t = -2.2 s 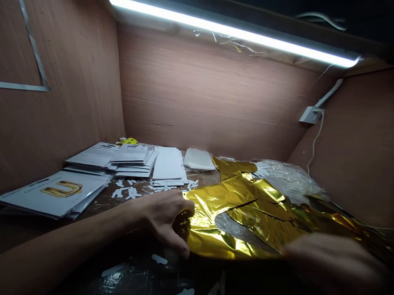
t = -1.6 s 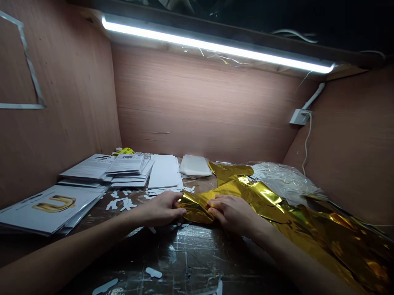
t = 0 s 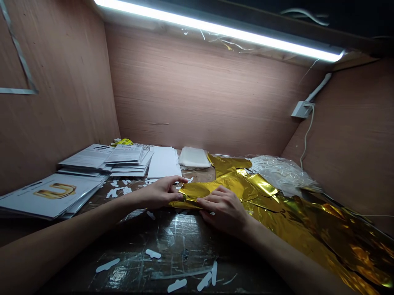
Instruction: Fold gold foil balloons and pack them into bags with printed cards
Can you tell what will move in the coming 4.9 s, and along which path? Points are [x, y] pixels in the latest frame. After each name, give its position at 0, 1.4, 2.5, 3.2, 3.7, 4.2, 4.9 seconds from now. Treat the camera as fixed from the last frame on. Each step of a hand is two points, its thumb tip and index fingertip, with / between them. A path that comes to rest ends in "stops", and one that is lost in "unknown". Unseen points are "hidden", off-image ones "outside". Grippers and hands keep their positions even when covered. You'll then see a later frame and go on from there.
left hand: [187, 198]/[188, 185] [187, 199]/[191, 199] [193, 204]/[196, 197] [195, 207]/[195, 210] [192, 205]/[192, 206] [192, 201]/[194, 199] [192, 196]/[194, 187]
right hand: [203, 208]/[197, 205] [203, 204]/[207, 214] [205, 203]/[203, 207] [202, 211]/[196, 215] [202, 202]/[197, 207] [201, 203]/[197, 201] [204, 196]/[201, 198]

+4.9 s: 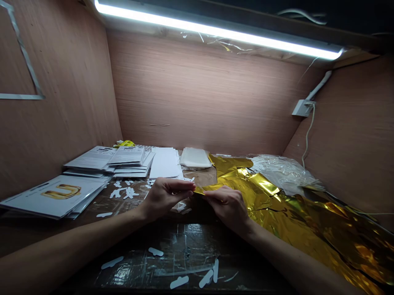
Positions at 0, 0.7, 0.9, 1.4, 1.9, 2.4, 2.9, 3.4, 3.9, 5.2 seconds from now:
gold foil balloon: [202, 191] [202, 193] [203, 193] [202, 193] [203, 192] [206, 190] [202, 192] [202, 184] [207, 200] [204, 187]
left hand: [193, 195]/[195, 186] [193, 199]/[196, 192] [192, 199]/[197, 193] [196, 203]/[198, 195] [197, 206]/[200, 200] [190, 199]/[203, 186] [197, 206]/[202, 199] [186, 187]/[191, 181] [196, 224]/[207, 226] [196, 202]/[197, 199]
right hand: [205, 196]/[202, 197] [207, 198]/[204, 197] [207, 200]/[205, 199] [207, 202]/[202, 197] [201, 203]/[198, 208] [204, 199]/[198, 204] [200, 203]/[194, 204] [213, 188]/[204, 218] unknown

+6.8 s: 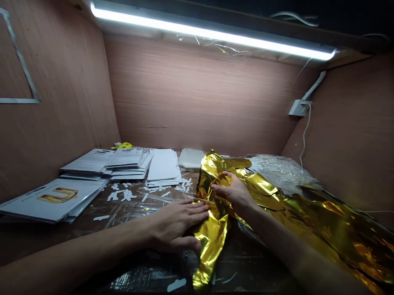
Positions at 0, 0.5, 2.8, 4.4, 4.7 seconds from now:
gold foil balloon: [212, 213] [208, 206] [208, 200] hidden [204, 192]
left hand: [203, 253]/[213, 212] [200, 231]/[210, 211] [198, 248]/[220, 228] unknown
right hand: [212, 185]/[221, 173] [213, 186]/[223, 174] [216, 182]/[219, 182] unknown

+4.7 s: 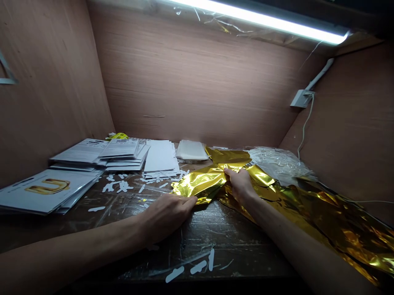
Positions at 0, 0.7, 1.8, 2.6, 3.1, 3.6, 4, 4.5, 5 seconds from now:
gold foil balloon: [202, 184] [199, 184] [194, 187] [201, 188] [200, 189] [192, 191] [191, 192] [193, 191] [189, 191]
left hand: [188, 205]/[189, 212] [183, 197]/[180, 202] [190, 206]/[185, 215] [197, 226]/[201, 213] [196, 228]/[195, 218] [192, 216]/[194, 203] [193, 217]/[187, 218] [194, 218]/[185, 219] [193, 216]/[183, 218]
right hand: [223, 168]/[228, 170] [220, 171]/[223, 171] [210, 175]/[213, 178] [217, 174]/[218, 175] [219, 184]/[216, 186] [214, 193]/[197, 195] [217, 195]/[201, 202] [219, 196]/[206, 190] [202, 196]/[193, 191]

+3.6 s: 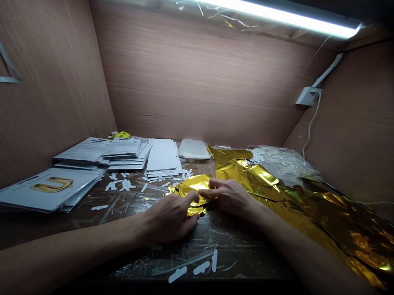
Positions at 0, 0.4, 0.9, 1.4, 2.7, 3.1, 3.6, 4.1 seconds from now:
gold foil balloon: [195, 190] [193, 191] [196, 190] [192, 191] [197, 192] [203, 192] [204, 195] [204, 189]
left hand: [195, 216]/[197, 202] [196, 217]/[190, 218] [197, 218]/[188, 219] [196, 216]/[186, 218] [202, 186]/[201, 186] [207, 177]/[208, 174] [207, 183]/[205, 185] [216, 213]/[212, 194]
right hand: [216, 193]/[199, 194] [219, 195]/[204, 201] [222, 196]/[209, 190] [204, 195]/[195, 191] [204, 198]/[200, 199] [207, 197]/[209, 202] [217, 198]/[217, 193] [217, 198]/[216, 197]

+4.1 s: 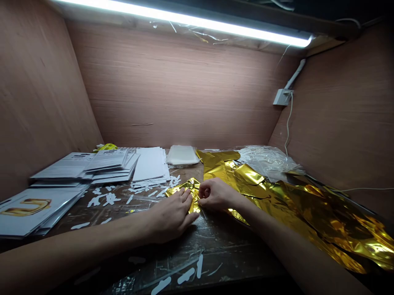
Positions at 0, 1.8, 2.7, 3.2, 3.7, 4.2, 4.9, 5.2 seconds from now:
gold foil balloon: [190, 195] [177, 198] [189, 207] [191, 203] [193, 205] [200, 196] [180, 208] [178, 209]
white card: [150, 163] [150, 163] [150, 163] [148, 164] [148, 160] [159, 151] [174, 199] [173, 200]
left hand: [200, 218]/[198, 200] [184, 223]/[184, 214] [171, 214]/[180, 214] [143, 183]/[135, 186] [138, 176]/[139, 179] [147, 163]/[151, 163] [165, 174]/[152, 190] [171, 189]/[176, 189]
right hand: [203, 203]/[202, 202] [176, 206]/[176, 215] [188, 199]/[180, 203] [192, 193]/[182, 192] [191, 196]/[181, 195] [201, 180]/[193, 176] [185, 209]/[176, 212] [186, 209]/[174, 212]

